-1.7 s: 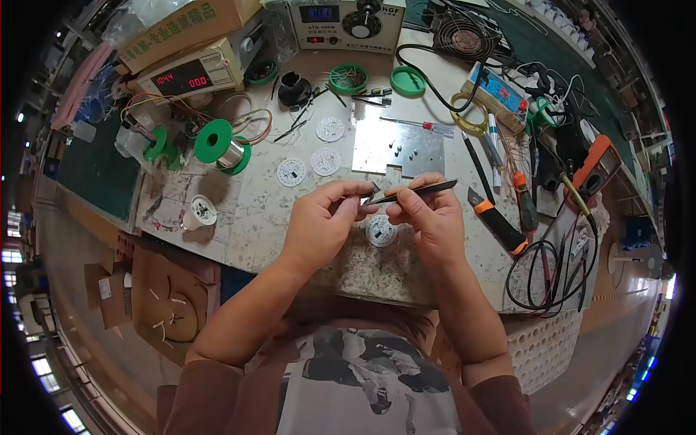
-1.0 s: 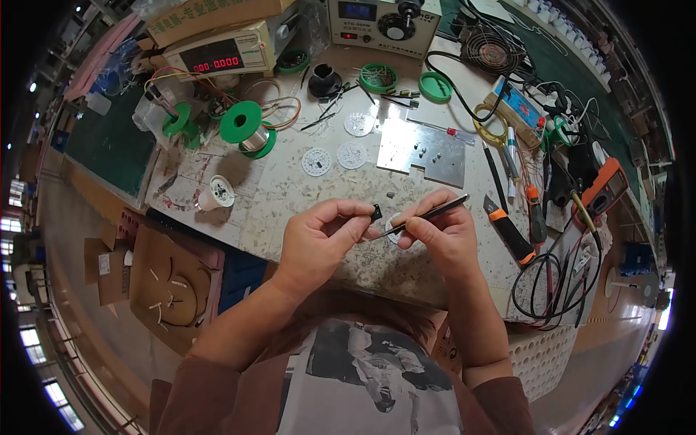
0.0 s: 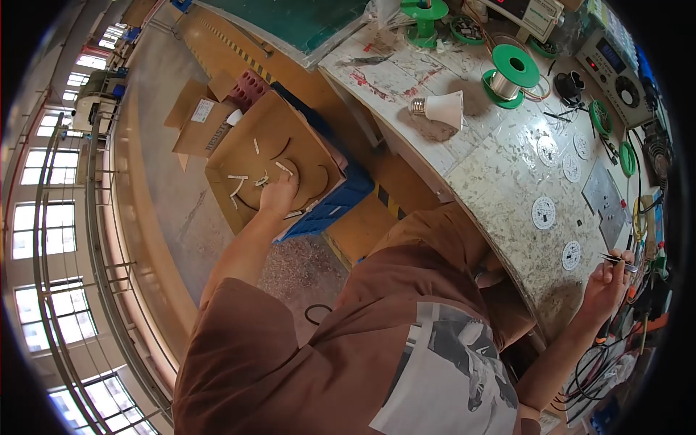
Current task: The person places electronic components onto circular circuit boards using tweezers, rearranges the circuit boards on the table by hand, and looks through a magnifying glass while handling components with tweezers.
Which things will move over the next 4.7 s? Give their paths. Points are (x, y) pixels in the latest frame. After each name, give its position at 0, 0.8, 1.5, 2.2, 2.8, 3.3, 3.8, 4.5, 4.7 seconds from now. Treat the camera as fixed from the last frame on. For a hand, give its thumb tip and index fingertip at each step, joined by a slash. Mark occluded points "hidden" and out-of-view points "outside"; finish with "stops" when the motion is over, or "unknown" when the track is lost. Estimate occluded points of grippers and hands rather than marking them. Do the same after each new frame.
black tweezers: (620, 262) (625, 262) (608, 251) (607, 240) (605, 234) (605, 230) stops
left hand: (288, 189)/(291, 184) (318, 205)/(328, 205) (496, 217)/(513, 214) (530, 197)/(539, 196) stops
right hand: (621, 265)/(623, 257) (626, 262)/(630, 256) (600, 247)/(606, 243) (595, 233)/(606, 231) (591, 225)/(604, 221) (591, 222)/(604, 217) stops

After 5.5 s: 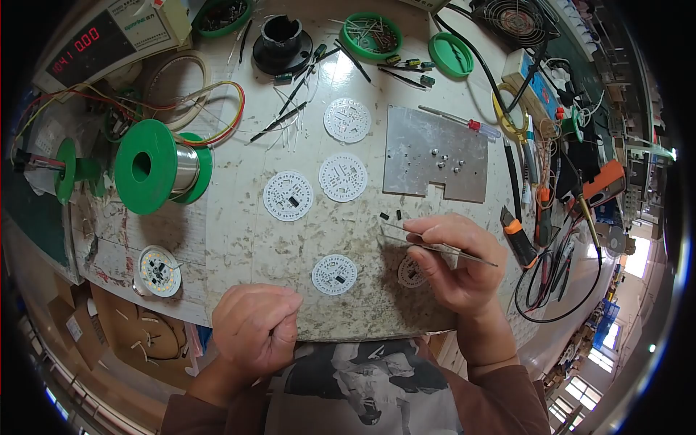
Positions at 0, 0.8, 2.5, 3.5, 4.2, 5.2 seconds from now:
black tweezers: (439, 247) (436, 225) (387, 166) (387, 165) (387, 165) (391, 169)
small black chip: (384, 215) (379, 216) (323, 164) (327, 164) (330, 166) (334, 168)
right hand: (412, 247)/(427, 236) (417, 235)/(419, 221) (353, 174)/(353, 156) (352, 175)/(351, 154) (352, 174)/(354, 154) (354, 176)/(358, 159)

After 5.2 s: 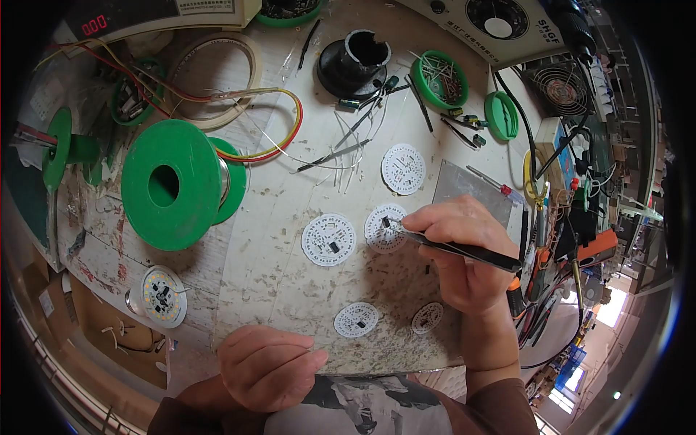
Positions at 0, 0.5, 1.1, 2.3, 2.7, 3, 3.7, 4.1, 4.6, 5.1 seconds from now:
black tweezers: (457, 247) (455, 243) (459, 246) (512, 300) (489, 297) (484, 293) (487, 291) (500, 276) (487, 217) (486, 223)
small black chip: hidden hidden hidden (432, 273) (432, 273) (433, 272) (436, 274) (444, 259) (429, 208) (427, 214)
right hand: (415, 241)/(429, 231) (415, 238)/(429, 228) (417, 240)/(435, 230) (487, 296)/(508, 289) (463, 296)/(480, 288) (460, 291)/(475, 285) (463, 290)/(479, 283) (477, 273)/(489, 268) (461, 214)/(472, 202) (457, 220)/(474, 208)

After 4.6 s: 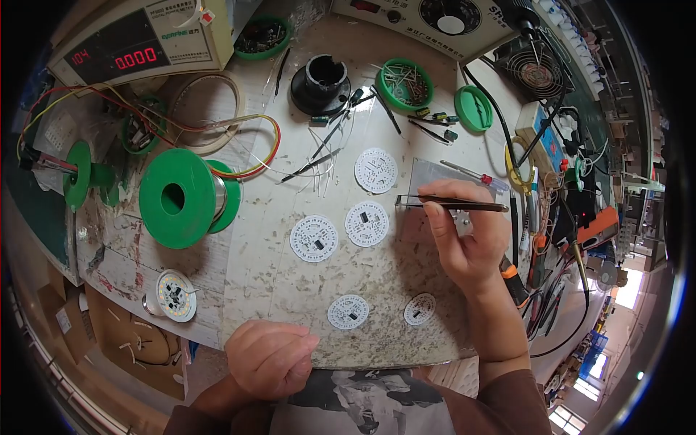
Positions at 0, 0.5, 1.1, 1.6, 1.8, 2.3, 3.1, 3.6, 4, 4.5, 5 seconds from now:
black tweezers: (454, 203) (453, 209) (450, 219) (449, 201) (457, 203) (451, 209) (445, 211) (456, 181) (423, 160) (420, 155) (418, 154)
small black chip: (398, 201) (395, 207) (391, 214) (395, 205) (396, 206) (396, 205) (394, 205) (394, 186) (368, 165) stops
right hand: (429, 204)/(435, 191) (426, 210)/(438, 197) (421, 228)/(429, 212) (423, 205)/(433, 193) (430, 206)/(440, 193) (430, 213)/(427, 198) (423, 219)/(421, 201) (429, 187)/(434, 177) (397, 167)/(398, 153) (394, 167)/(392, 149) (395, 167)/(392, 146)

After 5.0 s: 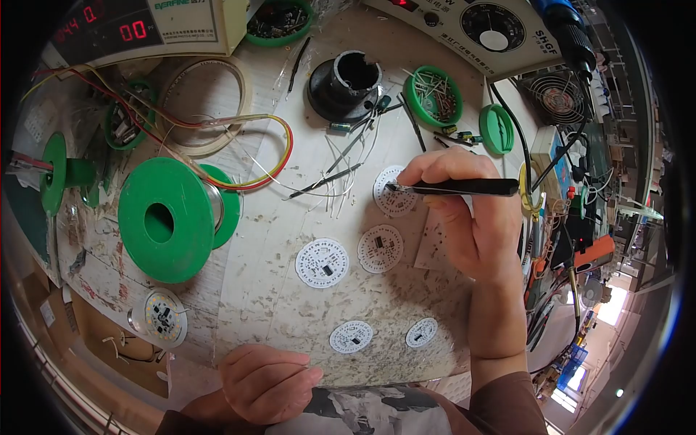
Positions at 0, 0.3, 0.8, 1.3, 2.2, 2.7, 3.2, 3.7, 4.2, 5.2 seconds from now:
black tweezers: (455, 187) (455, 188) (462, 193) (461, 194) (476, 190) (572, 341) (512, 333) (512, 319) (516, 311) (512, 330)
left hand: (311, 378)/(317, 371) (310, 378)/(317, 372) (309, 377)/(317, 370) (308, 377)/(316, 371) (307, 377)/(314, 373) (309, 374)/(316, 372) (312, 375)/(320, 373) (317, 384)/(329, 383) outside outside
right hand: (425, 195)/(430, 175) (426, 197)/(429, 175) (430, 192)/(439, 181) (425, 193)/(436, 182) (438, 188)/(452, 178) (549, 332)/(570, 324) (506, 332)/(514, 323) (515, 317)/(514, 309) (522, 310)/(521, 300) (513, 328)/(513, 319)

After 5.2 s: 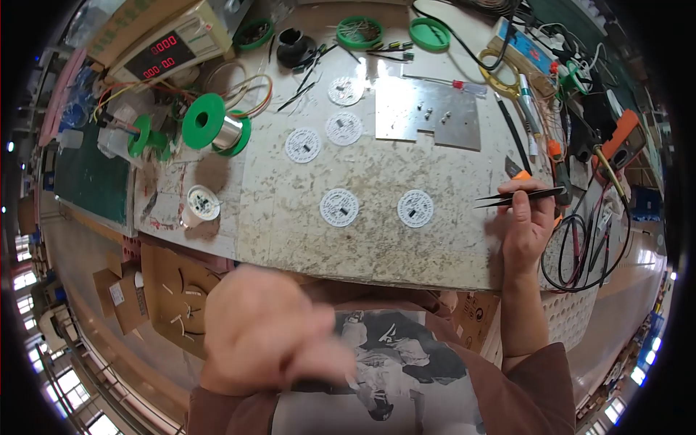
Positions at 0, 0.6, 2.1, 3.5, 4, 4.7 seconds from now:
black tweezers: (521, 197) (527, 153) (515, 121) (518, 122) (519, 121) (529, 120)
white circular circuit board: (339, 208) (339, 208) (339, 208) (339, 200) (344, 186) (352, 179)
left hand: (335, 325)/(317, 327) (307, 217)/(305, 207) (296, 169)/(270, 104) (339, 223)/(312, 159) (349, 206)/(314, 146) (409, 233)/(408, 163)
right hand: (519, 192)/(517, 183) (524, 148)/(513, 142) (508, 118)/(497, 114) (508, 120)/(497, 112) (508, 121)/(497, 114) (516, 120)/(507, 113)

